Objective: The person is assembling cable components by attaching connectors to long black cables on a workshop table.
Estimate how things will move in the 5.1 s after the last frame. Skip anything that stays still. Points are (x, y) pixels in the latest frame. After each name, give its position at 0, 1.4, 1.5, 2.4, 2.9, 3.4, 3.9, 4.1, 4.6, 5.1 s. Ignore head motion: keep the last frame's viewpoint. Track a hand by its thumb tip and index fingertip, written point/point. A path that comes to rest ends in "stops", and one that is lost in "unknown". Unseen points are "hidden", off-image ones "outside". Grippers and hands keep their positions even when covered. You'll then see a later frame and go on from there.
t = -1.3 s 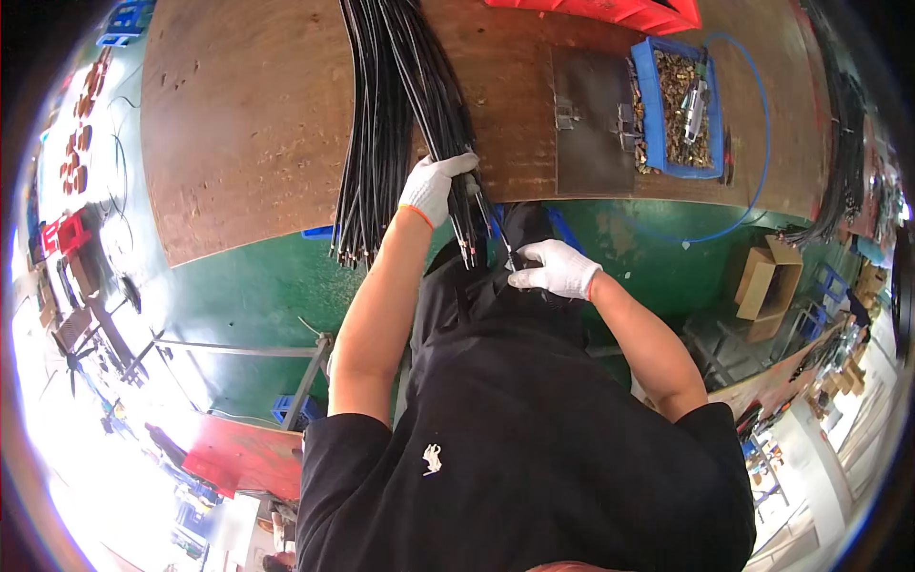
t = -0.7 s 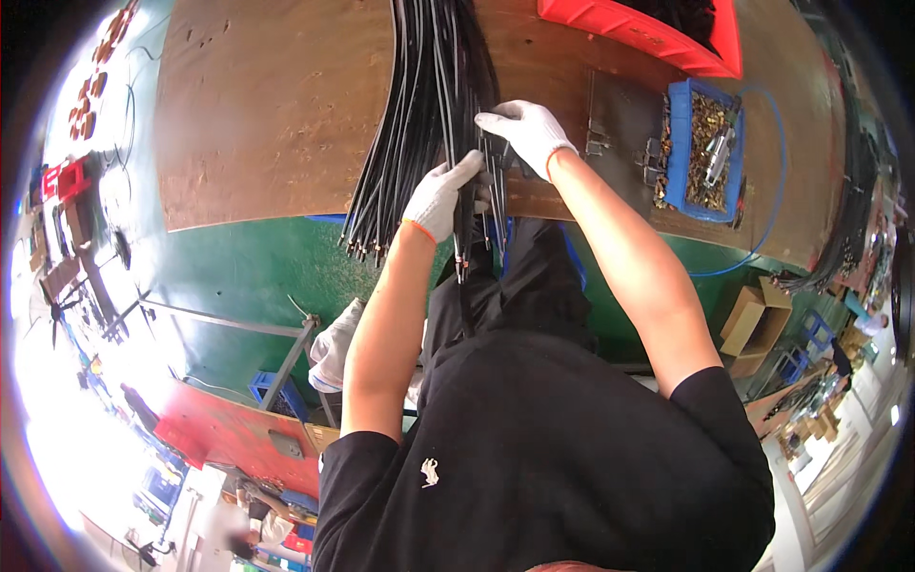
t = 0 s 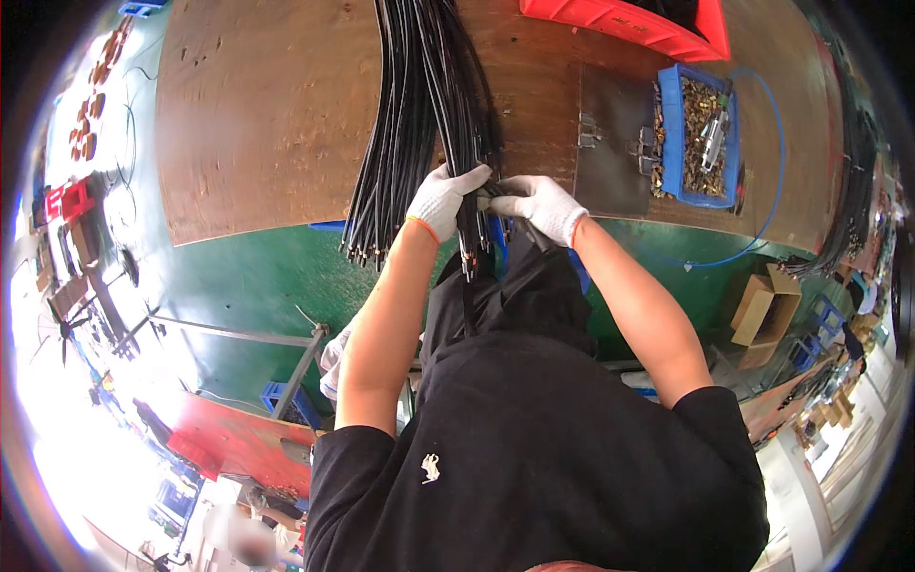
handful of black rubber sleeves: (523, 217) (526, 250) (518, 218) (521, 180) (537, 255) (518, 224) (497, 134) (514, 171) (523, 229) (533, 263)
right hand: (497, 203)/(494, 196) (509, 240)/(509, 230) (503, 203)/(510, 189) (517, 164)/(512, 161) (530, 270)/(528, 247) (509, 230)/(508, 220) (507, 114)/(501, 105) (506, 162)/(510, 156) (516, 237)/(513, 219) (526, 281)/(522, 254)

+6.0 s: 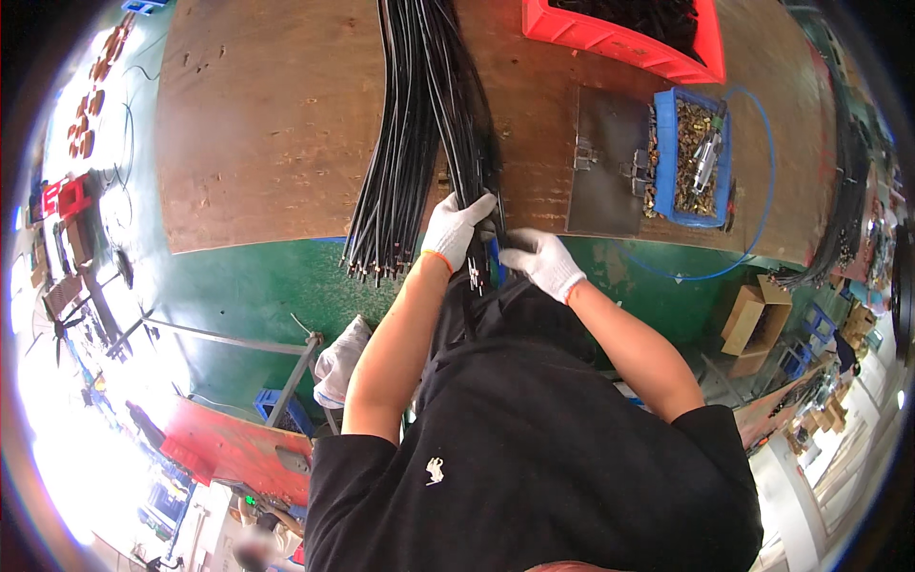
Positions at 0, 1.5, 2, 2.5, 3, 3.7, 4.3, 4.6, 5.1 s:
bundle of long black cables: (432, 97) (399, 28) (379, 2) (378, 19) (427, 21) (429, 54) (428, 54) (429, 54) (431, 73)
handful of black rubber sleeves: hidden hidden (615, 5) (667, 7) (647, 85) (556, 192) (546, 191) (543, 198) (584, 263)
left hand: (495, 201)/(493, 201) (451, 196)/(435, 193) (435, 196)/(418, 186) (429, 196)/(418, 191) (468, 174)/(471, 176) (503, 173)/(496, 173) (518, 176)/(513, 170) (497, 178)/(500, 175) (513, 185)/(512, 183)
right hand: (506, 256)/(505, 242) (631, 26)/(670, 20) (628, 20)/(610, 3) outside (637, 69)/(629, 51) (544, 197)/(536, 144) (525, 178)/(518, 166) (519, 182)/(516, 179) (573, 278)/(563, 259)

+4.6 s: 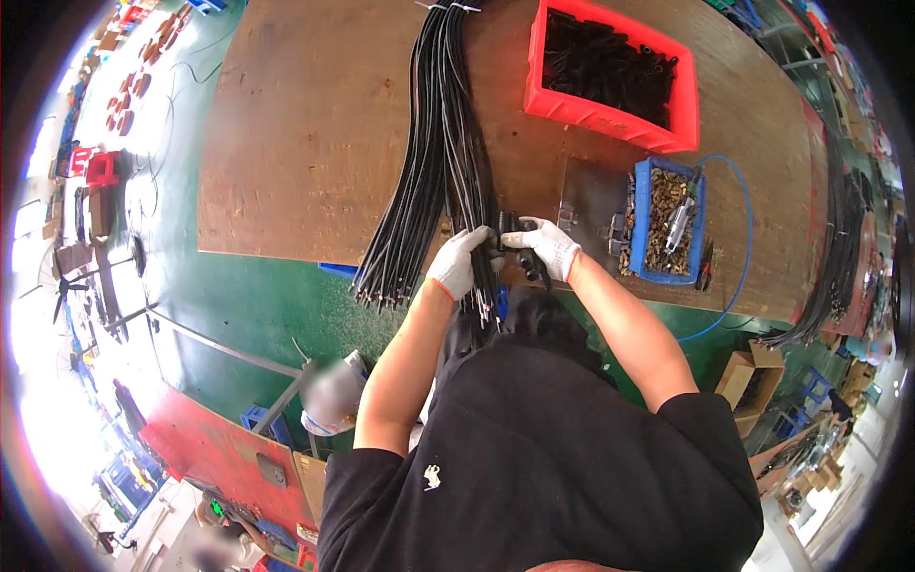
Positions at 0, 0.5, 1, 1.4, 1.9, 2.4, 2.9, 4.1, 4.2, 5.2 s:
bundle of long black cables: (446, 122) (446, 138) (448, 141) (443, 135) (443, 133) (446, 140) (447, 143) (441, 131) (443, 129) (445, 142)
handful of black rubber sleeves: (526, 252) (558, 310) (575, 329) (549, 286) (528, 235) (562, 308) (571, 325) (513, 225) (515, 227) (540, 299)
left hand: (489, 232)/(493, 230) (502, 239)/(502, 237) (508, 235)/(507, 233) (514, 234)/(513, 238) (482, 240)/(484, 243) (512, 235)/(509, 238) (516, 231)/(514, 235) (501, 235)/(500, 234) stops
right hand: (507, 236)/(505, 234) (546, 321)/(540, 306) (563, 343)/(557, 331) (531, 288)/(521, 279) (508, 223)/(508, 220) (547, 316)/(542, 306) (560, 339)/(559, 323) (499, 205)/(503, 199) (500, 206)/(503, 201) (530, 306)/(536, 292)

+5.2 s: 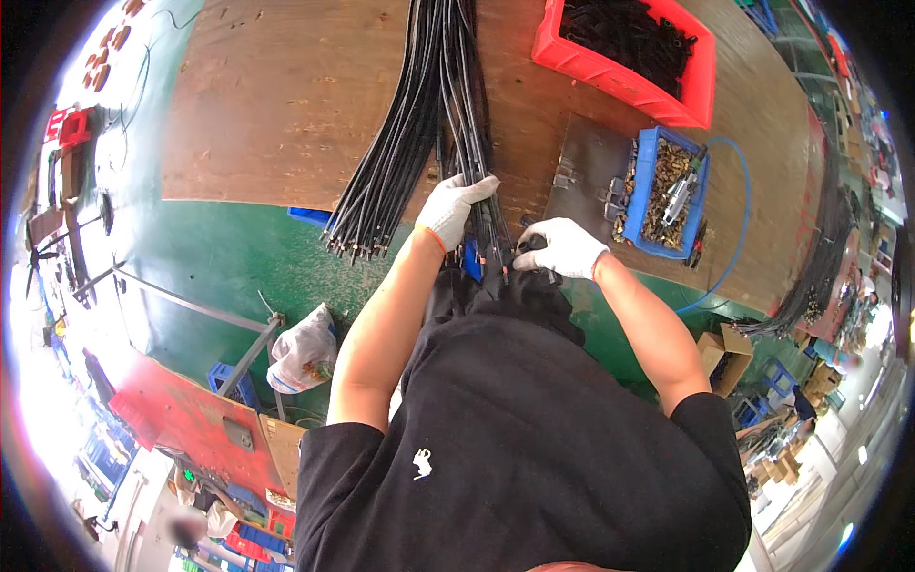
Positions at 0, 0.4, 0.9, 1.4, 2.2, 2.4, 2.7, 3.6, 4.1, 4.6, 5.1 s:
handful of black rubber sleeves: (532, 257) (546, 278) (508, 212) (487, 146) (522, 205) (540, 238) (547, 265) (487, 152) (495, 202) (503, 210) (545, 251)
left hand: (497, 180)/(494, 183) (498, 177)/(497, 183) (488, 175)/(493, 186) (474, 173)/(479, 178) (477, 178)/(481, 176) (489, 173)/(492, 175) (493, 172)/(496, 174) (454, 177)/(463, 190) (472, 182)/(474, 184) (481, 191)/(491, 200) (490, 185)/(497, 190)
right hand: (522, 264)/(528, 249) (536, 294)/(544, 277) (490, 208)/(495, 209) (470, 144)/(476, 143) (509, 213)/(510, 197) (530, 251)/(529, 232) (536, 279)/(537, 256) (470, 122)/(474, 144) (490, 174)/(484, 180) (497, 219)/(498, 209) (540, 260)/(534, 247)

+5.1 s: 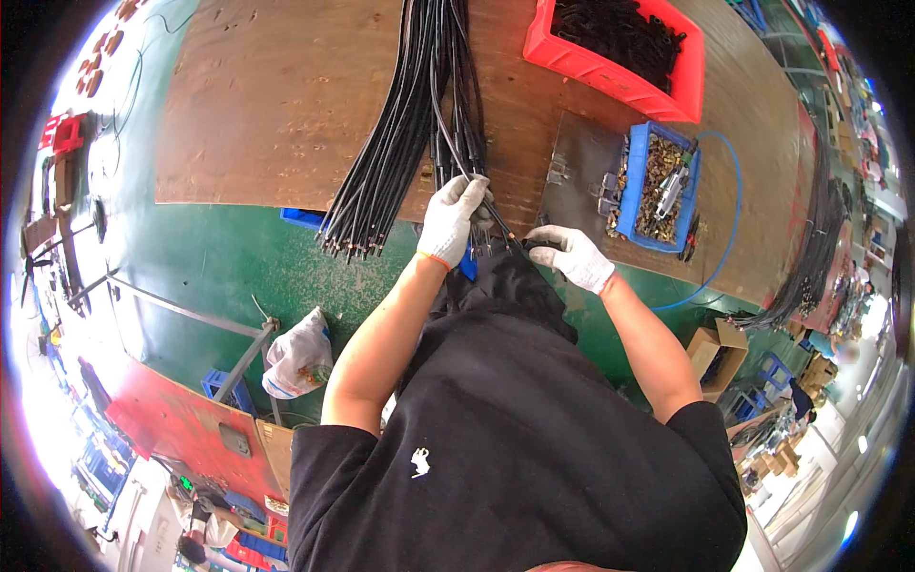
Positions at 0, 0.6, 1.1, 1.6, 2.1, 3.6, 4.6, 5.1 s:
handful of black rubber sleeves: (540, 246) (513, 232) (474, 159) (502, 186) (519, 201) (540, 219) (496, 225) (424, 159)
left hand: (485, 182)/(491, 187) (504, 189)/(506, 192) (496, 214)/(501, 213) (475, 199)/(458, 165) (494, 202)/(495, 199) (416, 177)/(399, 169) (426, 182)/(430, 186) (412, 190)/(414, 187)
right hand: (536, 255)/(530, 243) (501, 233)/(499, 224) (450, 150)/(459, 148) (508, 129)/(477, 156) (541, 137)/(527, 141) (536, 206)/(532, 209) (486, 221)/(481, 225) (413, 158)/(426, 155)

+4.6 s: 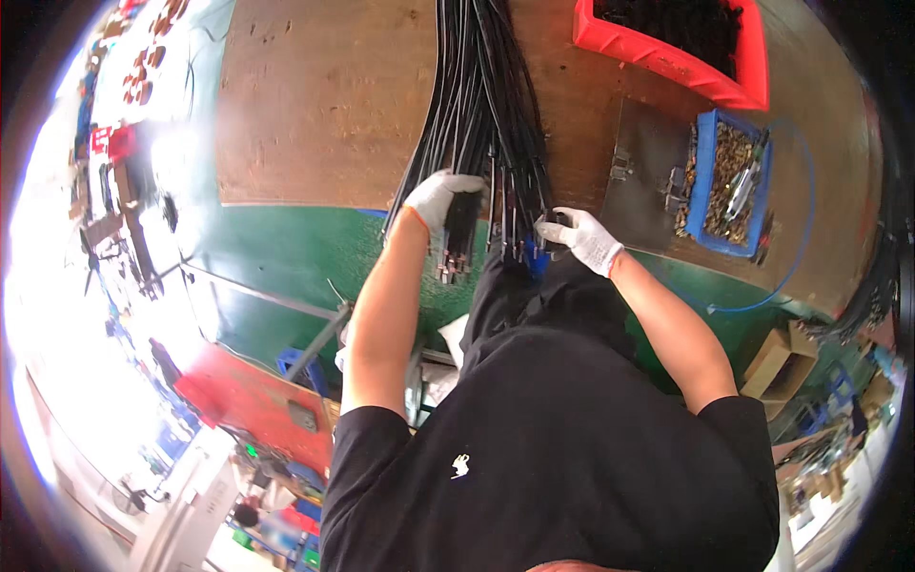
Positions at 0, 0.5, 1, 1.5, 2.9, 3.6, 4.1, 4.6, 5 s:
handful of black rubber sleeves: (555, 225) (480, 157) (504, 220) (514, 281) (500, 155) (506, 271) (500, 254) hidden hidden
left hand: (482, 180)/(487, 184) (469, 189)/(471, 186) (475, 193)/(479, 196) (492, 193)/(497, 194) (473, 194)/(480, 195) (491, 196)/(491, 191) (495, 198)/(495, 191) (471, 196)/(473, 195) (480, 190)/(469, 185)
right hand: (544, 221)/(540, 224) (467, 157)/(482, 151) (488, 226)/(498, 211) (500, 297)/(507, 275) (487, 152)/(503, 152) (494, 283)/(497, 263) (486, 264)/(498, 246) (484, 153)/(502, 153) (538, 195)/(542, 193)

